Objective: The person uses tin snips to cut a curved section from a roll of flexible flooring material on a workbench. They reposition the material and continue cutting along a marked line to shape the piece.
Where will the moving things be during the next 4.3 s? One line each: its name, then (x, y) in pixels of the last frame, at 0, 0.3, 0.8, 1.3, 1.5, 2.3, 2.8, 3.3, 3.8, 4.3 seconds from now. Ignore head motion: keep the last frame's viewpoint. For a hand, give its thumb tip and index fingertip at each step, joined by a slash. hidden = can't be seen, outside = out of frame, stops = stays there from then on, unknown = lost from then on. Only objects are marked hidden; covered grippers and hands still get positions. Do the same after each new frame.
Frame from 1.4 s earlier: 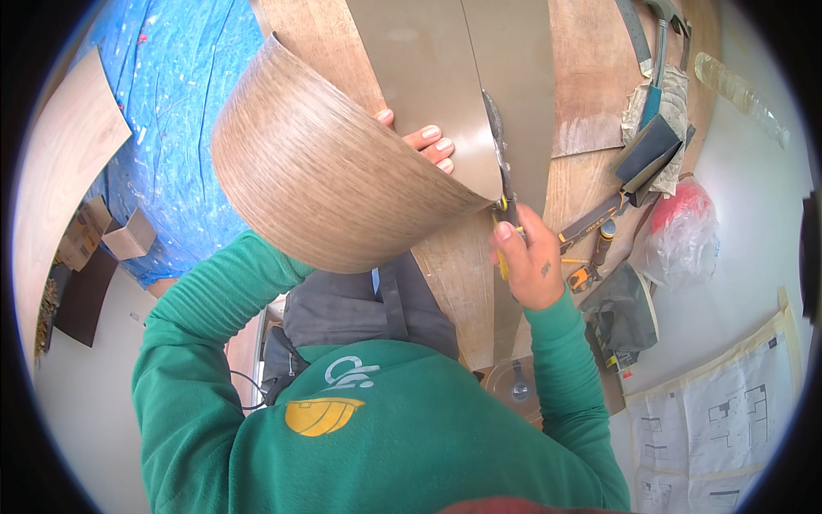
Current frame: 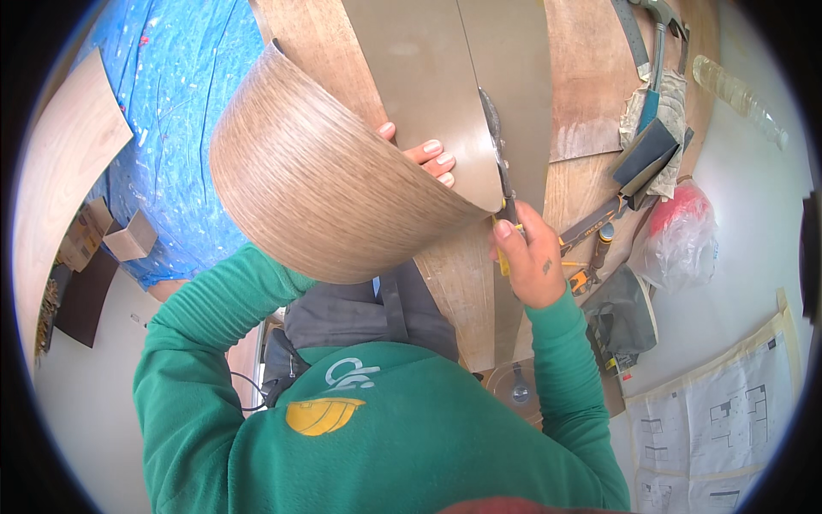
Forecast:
long flexible wood-grain sheet: (375, 175) (376, 175) (374, 178) (372, 181) (373, 181) (373, 187) (374, 195) (376, 204) (374, 157) (375, 163)
left hand: (409, 198)/(434, 178) (417, 194)/(436, 180) (415, 199)/(434, 185) (417, 221)/(439, 194) (419, 222)/(443, 191) (411, 242)/(445, 204) unknown

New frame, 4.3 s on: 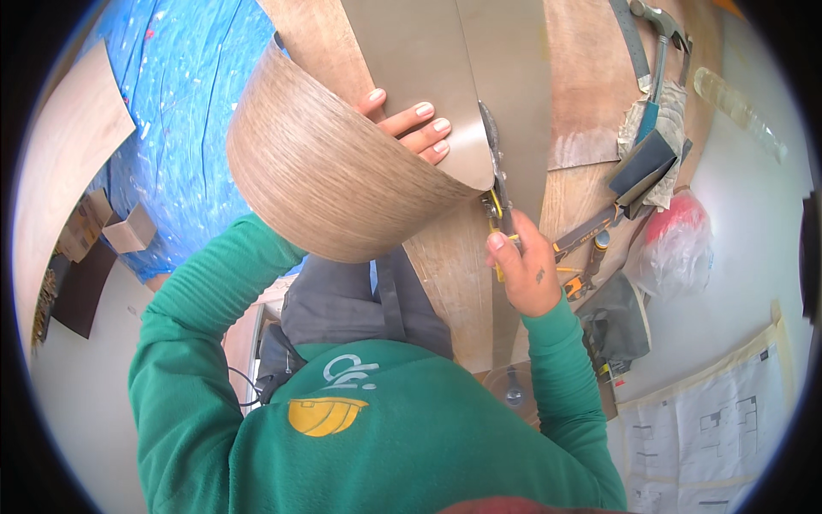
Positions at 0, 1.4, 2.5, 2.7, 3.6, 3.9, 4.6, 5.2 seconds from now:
yellow and black tin snips: (498, 202) (503, 197) (504, 192) (503, 185) (505, 175) (504, 172) (501, 168) (503, 192)
long flexible wood-grain sheet: (375, 167) (368, 150) (363, 155) (361, 149) (361, 154) (360, 155) (363, 137) (368, 185)
left hand: (409, 186)/(440, 139) (419, 193)/(442, 138) (420, 200)/(440, 139) (421, 199)/(439, 138) (423, 202)/(440, 138) (423, 211)/(443, 143) (415, 213)/(447, 155) (421, 216)/(449, 172)
right hand: (487, 234)/(493, 222) (492, 229)/(495, 225) (490, 228)/(496, 222) (491, 221)/(496, 214) (491, 209)/(492, 206) (490, 207)/(491, 202) (490, 201)/(489, 197) (491, 219)/(493, 217)

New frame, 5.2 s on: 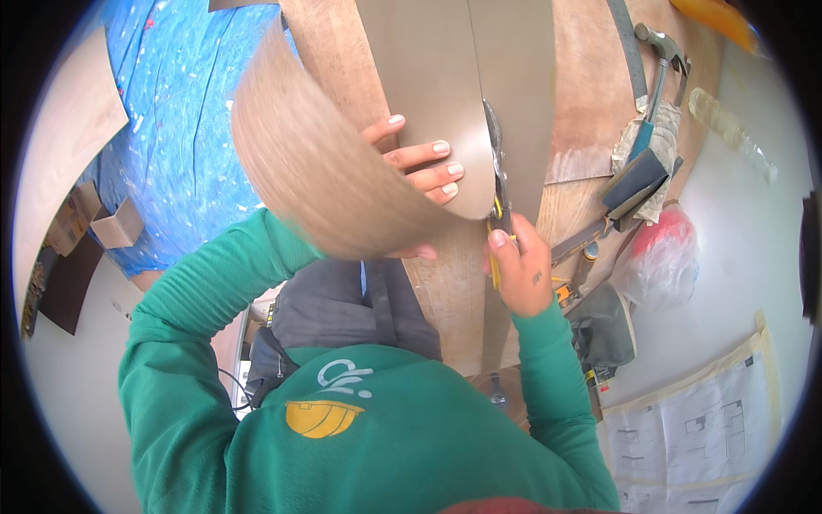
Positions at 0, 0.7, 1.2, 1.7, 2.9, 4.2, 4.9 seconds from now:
yellow and black tin snips: (500, 203) (495, 205) (496, 203) (496, 203) (500, 195) (500, 186) (500, 181)
long flexible wood-grain sheet: (370, 193) (370, 152) (373, 160) (366, 151) (365, 153) (364, 155) (362, 160)
left hand: (421, 225)/(451, 183) (413, 183)/(448, 141) (405, 178)/(433, 137) (410, 175)/(446, 145) (408, 174)/(438, 150) (407, 173)/(431, 156) (407, 171)/(431, 157)
right hand: (488, 230)/(488, 227) (485, 236)/(488, 223) (485, 235)/(487, 228) (485, 238)/(488, 223) (491, 227)/(489, 221) (488, 217)/(486, 216) (488, 212)/(485, 212)

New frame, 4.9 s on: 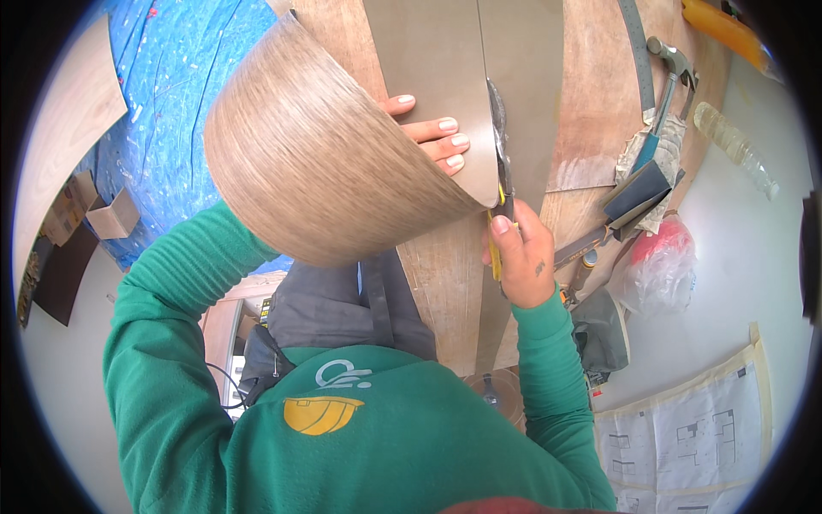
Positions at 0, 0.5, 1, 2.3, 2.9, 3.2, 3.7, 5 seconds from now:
yellow and black tin snips: (503, 186) (504, 180) (504, 177) (505, 159) (504, 159) (509, 245) (474, 321) (477, 329)
long flexible wood-grain sheet: (365, 161) (363, 161) (363, 161) (361, 166) (361, 167) (370, 147) (318, 158) (435, 106)
left hand: (410, 173)/(435, 160) (414, 181)/(441, 163) (410, 177)/(436, 162) (423, 188)/(446, 168) (422, 187)/(448, 164) (418, 193)/(456, 150) (392, 152)/(412, 108) (421, 182)/(449, 131)
right hand: (490, 217)/(487, 217) (493, 212)/(485, 208) (494, 208)/(486, 208) (499, 193)/(486, 198) (501, 195)/(484, 201) (509, 279)/(495, 268) (467, 341)/(460, 339) (459, 349)/(462, 341)

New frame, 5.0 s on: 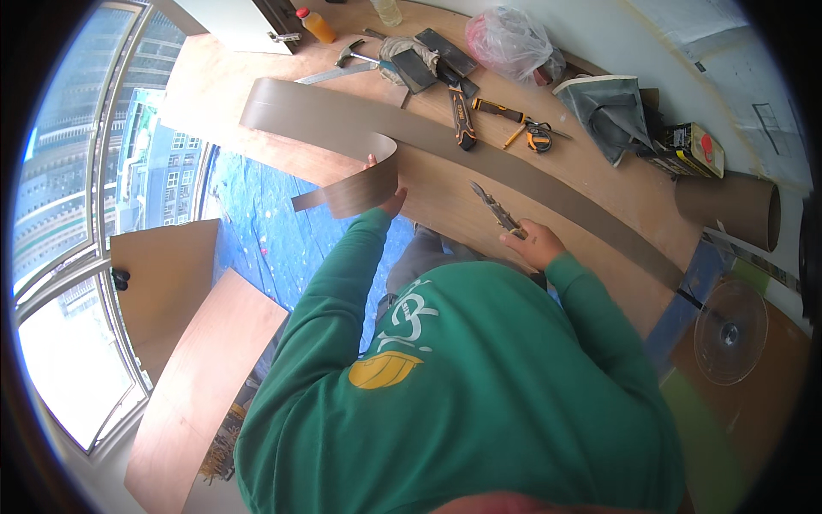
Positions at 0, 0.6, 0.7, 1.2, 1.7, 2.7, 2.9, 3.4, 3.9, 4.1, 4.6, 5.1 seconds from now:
yellow and black tin snips: (501, 216) (335, 178) (335, 183) (339, 168) (355, 149) (557, 253) (568, 312) (529, 377) (524, 384) (526, 382) (533, 400) (548, 382)
long flexible wood-grain sheet: (363, 161) (352, 144) (349, 142) (356, 144) (332, 189) (374, 204) (443, 195) (572, 205) (595, 222) (583, 234) (606, 245) (574, 240)
left hand: (403, 189)/(386, 162) (413, 188)/(399, 171) (412, 189)/(400, 174) (411, 205)/(410, 198) (318, 212)/(348, 206) (360, 223)/(360, 216) (459, 221)/(456, 217) (557, 244)/(544, 234) (556, 253)/(552, 244) (547, 260)/(547, 245) (596, 175)/(581, 176) (565, 237)/(558, 238)
right hand: (500, 239)/(520, 241) (346, 201)/(361, 183) (343, 203)/(359, 187) (338, 184)/(357, 181) (355, 164)/(372, 175) (546, 266)/(542, 268) (555, 323)/(552, 324) (514, 378)/(515, 377) (508, 396)/(510, 395) (507, 404)/(510, 405) (524, 399)/(521, 402) (535, 395)/(536, 398)

